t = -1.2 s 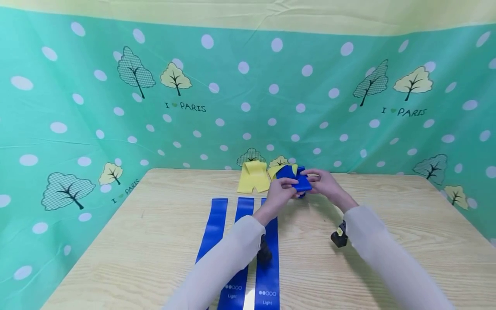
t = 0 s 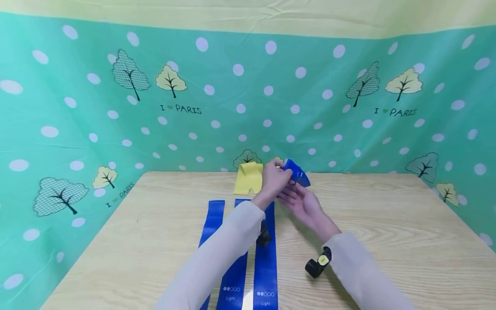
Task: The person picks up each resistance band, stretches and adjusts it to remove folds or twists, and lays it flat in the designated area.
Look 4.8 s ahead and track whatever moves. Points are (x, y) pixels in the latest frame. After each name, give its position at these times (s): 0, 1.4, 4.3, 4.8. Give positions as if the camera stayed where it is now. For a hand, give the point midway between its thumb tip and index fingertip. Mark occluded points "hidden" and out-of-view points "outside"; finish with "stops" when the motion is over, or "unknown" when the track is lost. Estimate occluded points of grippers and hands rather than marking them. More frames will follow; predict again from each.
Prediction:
blue resistance band: (296, 173) (310, 194) (295, 253) (294, 252)
left hand: (285, 169) (312, 225) unknown
right hand: (289, 184) (314, 160) (292, 198) (290, 197)

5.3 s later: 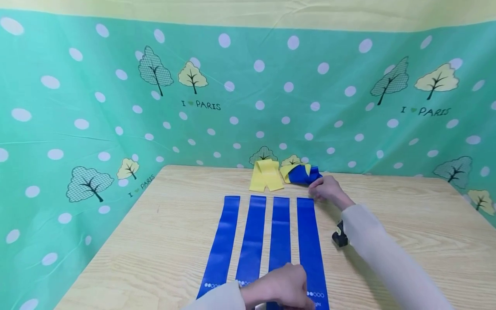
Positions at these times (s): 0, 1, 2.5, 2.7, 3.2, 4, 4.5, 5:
yellow resistance band: (267, 176) (267, 176) (270, 163) (270, 163) (270, 173) (271, 181) (278, 189) (282, 196)
left hand: outside (281, 210) (267, 179) (274, 174) (269, 176) (268, 197) (273, 208) (281, 224)
right hand: (308, 191) (293, 178) (273, 153) (275, 155) (277, 179) (273, 178) (276, 170) (277, 164)

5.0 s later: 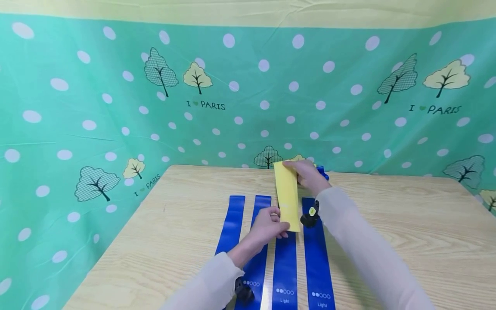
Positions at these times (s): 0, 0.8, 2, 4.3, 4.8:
yellow resistance band: (288, 196) (294, 204) (310, 221) (346, 254) (346, 254)
left hand: (286, 224) (294, 238) (315, 272) unknown
right hand: (282, 164) (287, 165) (304, 169) (335, 204) (336, 202)

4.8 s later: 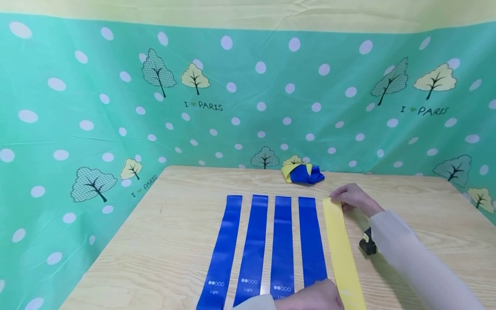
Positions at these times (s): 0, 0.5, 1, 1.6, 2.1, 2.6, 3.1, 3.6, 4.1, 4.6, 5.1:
blue resistance band: (305, 174) (305, 174) (305, 174) (301, 174) (304, 171) (306, 164) (307, 168) (311, 173) (316, 179) (323, 187) (332, 197)
right hand: (331, 200) (330, 191) (317, 184) (304, 185) (304, 167) (308, 154) (307, 145) (311, 146) (318, 150) (322, 154) (331, 158)

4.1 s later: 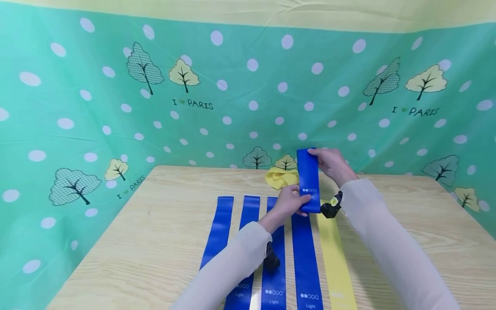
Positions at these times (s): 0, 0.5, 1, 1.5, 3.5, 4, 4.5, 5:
blue resistance band: (308, 180) (315, 188) (323, 199) (332, 212) (360, 252) (362, 256) (371, 275) (371, 275)
left hand: (310, 194) (317, 213) (324, 233) (338, 254) unknown
right hand: (310, 150) (314, 154) (323, 159) (330, 165) (349, 199) (347, 193) (324, 184) (305, 182)

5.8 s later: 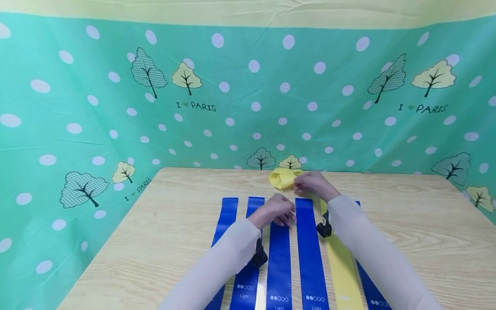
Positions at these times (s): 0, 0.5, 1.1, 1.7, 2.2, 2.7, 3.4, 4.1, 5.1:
yellow resistance band: (284, 178) (281, 177) (288, 179) (287, 179) (288, 178) (288, 176) (284, 167) (285, 157) (281, 165)
left hand: (293, 213) (278, 185) (281, 173) (283, 166) (284, 164) (286, 174) (285, 152) (285, 129) (270, 149)
right hand: (293, 182) (287, 171) (291, 171) (290, 181) (290, 179) (293, 171) (298, 151) (288, 150) (290, 154)

